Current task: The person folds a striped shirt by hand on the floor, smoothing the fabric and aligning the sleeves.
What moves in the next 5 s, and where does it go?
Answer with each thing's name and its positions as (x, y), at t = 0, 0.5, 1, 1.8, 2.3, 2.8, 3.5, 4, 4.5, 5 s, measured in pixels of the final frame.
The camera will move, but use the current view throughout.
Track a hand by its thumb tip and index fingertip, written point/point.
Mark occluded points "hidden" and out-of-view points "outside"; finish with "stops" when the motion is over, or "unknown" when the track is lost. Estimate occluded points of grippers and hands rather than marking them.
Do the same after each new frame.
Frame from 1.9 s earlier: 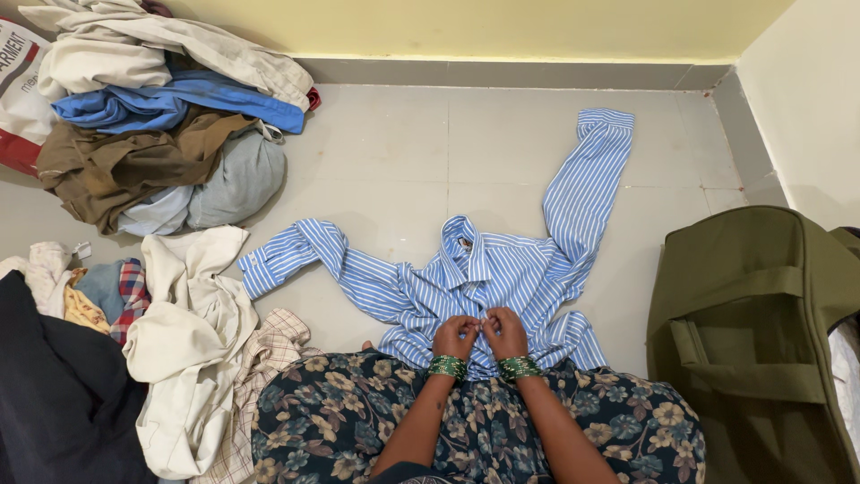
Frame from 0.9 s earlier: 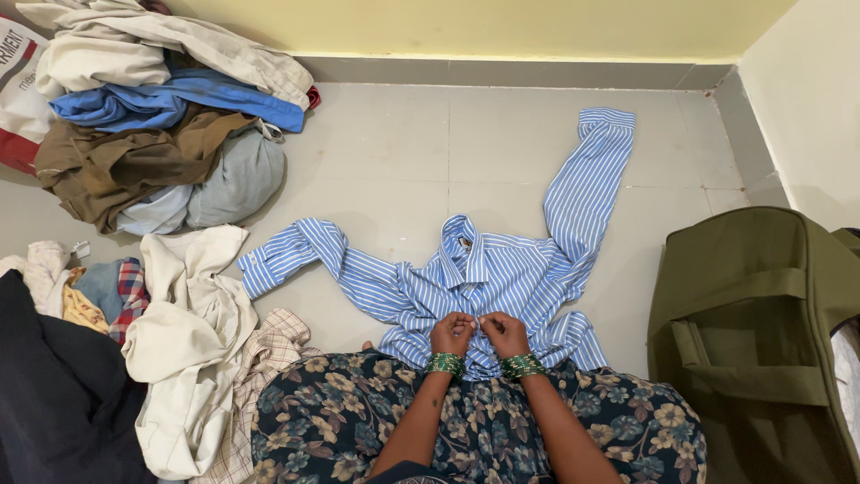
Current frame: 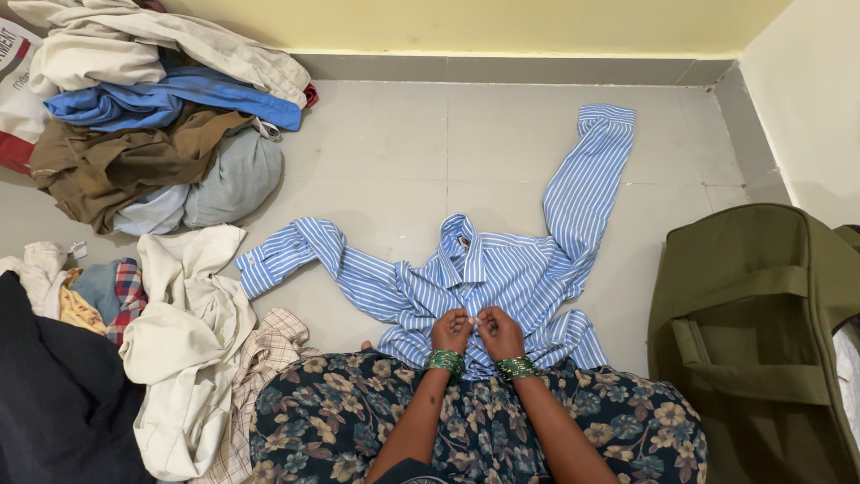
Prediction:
blue and white striped shirt: (494, 292) (494, 292) (494, 303) (477, 299) (519, 241) (529, 256) (527, 256) (531, 257) (534, 261) (538, 268)
left hand: (474, 318)/(470, 312) (472, 318)/(468, 311) (451, 298)/(451, 292) (405, 300)/(399, 280) (423, 274)/(413, 260) (454, 325)/(448, 309) (379, 308)/(364, 285) (421, 327)/(396, 294) (429, 328)/(421, 298) (455, 333)/(448, 338)
right hand: (480, 323)/(481, 318) (478, 323)/(481, 317) (485, 344)/(495, 345) (492, 264)/(507, 264) (548, 223)/(575, 186) (500, 321)/(502, 319) (490, 332)/(485, 313) (529, 320)/(526, 298) (492, 336)/(485, 320) (467, 351)/(465, 340)

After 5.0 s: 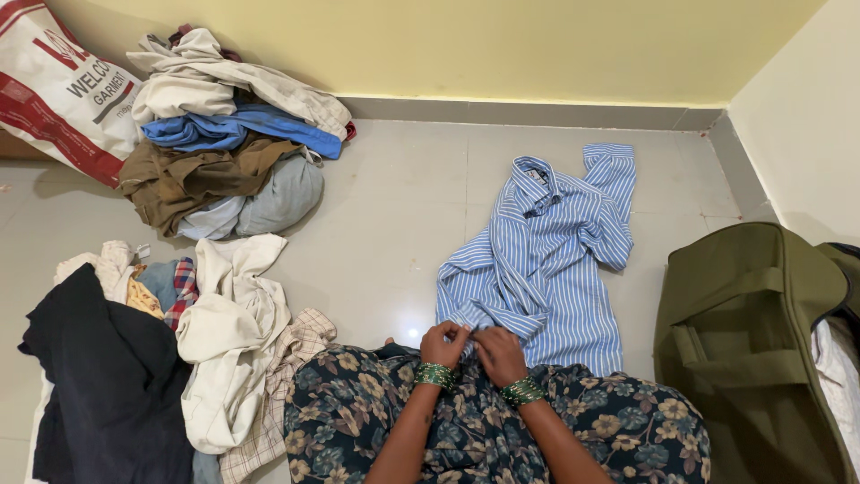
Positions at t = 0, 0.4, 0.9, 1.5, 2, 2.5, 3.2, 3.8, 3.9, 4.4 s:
left hand: (466, 330)/(459, 335) (462, 335)/(454, 329) (462, 338)/(467, 326) (466, 344)/(468, 331) (459, 340)/(461, 329) (459, 331)/(457, 324) (454, 323)/(453, 316) (456, 325)/(454, 320) (457, 326)/(455, 321) (467, 338)/(468, 332)
right hand: (477, 345)/(474, 335) (470, 361)/(465, 345) (472, 367)/(469, 354) (467, 375)/(468, 357) (474, 359)/(469, 349) (477, 350)/(475, 340) (481, 352)/(473, 344) (489, 342)/(482, 336) (487, 343)/(481, 335) (485, 349)/(476, 343)

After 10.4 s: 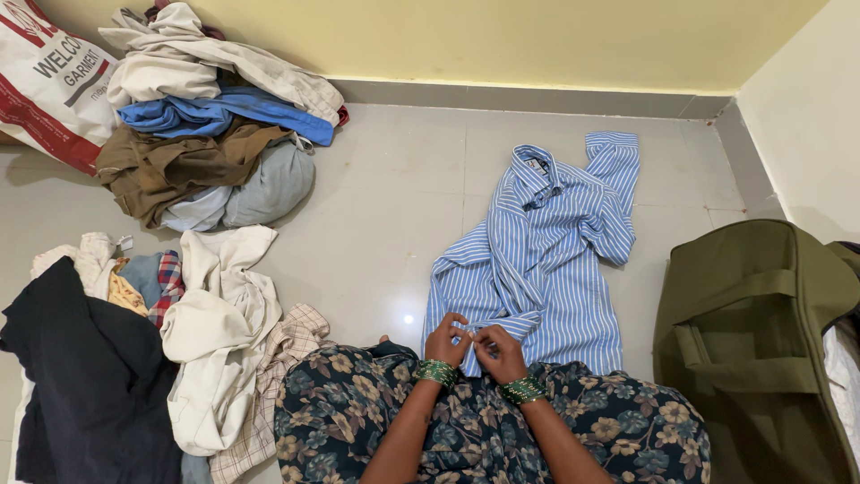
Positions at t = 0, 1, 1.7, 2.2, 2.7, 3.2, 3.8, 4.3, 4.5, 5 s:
left hand: (471, 333)/(462, 322) (469, 335)/(461, 322) (467, 332)/(457, 318) (473, 328)/(463, 314) (476, 336)/(468, 325) (471, 334)/(466, 333) (473, 332)/(471, 339) (476, 336)/(473, 343) (470, 328)/(465, 334) (368, 268)/(362, 259)
right hand: (476, 344)/(478, 338) (478, 343)/(478, 338) (475, 347)/(473, 340) (477, 339)/(480, 342) (478, 339)/(479, 341) (475, 342)/(477, 329) (477, 339)/(476, 341) (482, 332)/(478, 336) (489, 332)/(490, 324) (505, 325)/(513, 307)

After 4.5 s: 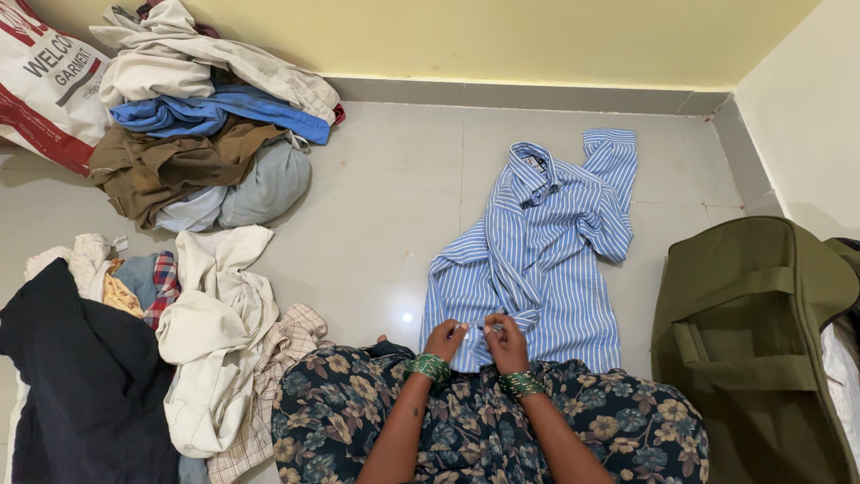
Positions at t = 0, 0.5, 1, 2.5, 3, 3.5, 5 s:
blue and white striped shirt: (535, 263) (533, 263) (528, 273) (454, 265) (445, 263) (428, 276) (423, 277)
left hand: (468, 326)/(463, 332) (364, 267)/(358, 258) (454, 319)/(447, 292) (412, 326)/(400, 283) (404, 308)/(392, 263) (452, 319)/(454, 296) (508, 338)/(498, 329)
right hand: (487, 330)/(488, 323) (503, 323)/(511, 305) (446, 371)/(441, 352) (510, 334)/(506, 320) (526, 320)/(522, 296) (513, 323)/(510, 309) (538, 303)/(531, 298)

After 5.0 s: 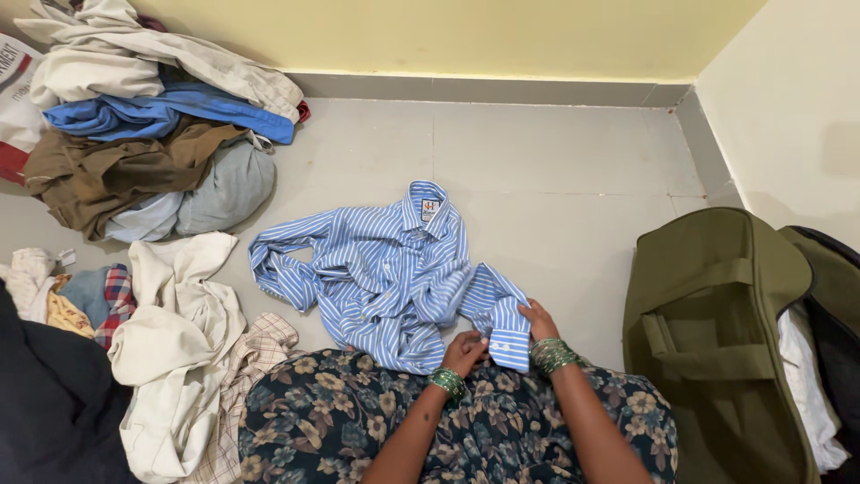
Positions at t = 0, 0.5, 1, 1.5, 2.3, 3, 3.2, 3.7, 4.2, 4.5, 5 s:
left hand: (489, 339)/(479, 330) (483, 340)/(485, 337) (462, 329)/(466, 328) (463, 333)/(467, 327) (467, 332)/(460, 327) (475, 336)/(469, 333) (475, 337)/(468, 331) (473, 339)/(469, 332) (476, 340)/(472, 337) (477, 341)/(473, 340) (472, 336)/(476, 340)
right hand: (518, 302)/(512, 298) (517, 313)/(509, 302) (499, 337)/(524, 302) (505, 346)/(497, 333) (494, 349)/(493, 343) (485, 350)/(481, 338) (482, 352)/(480, 340) (479, 346)/(482, 340) stops

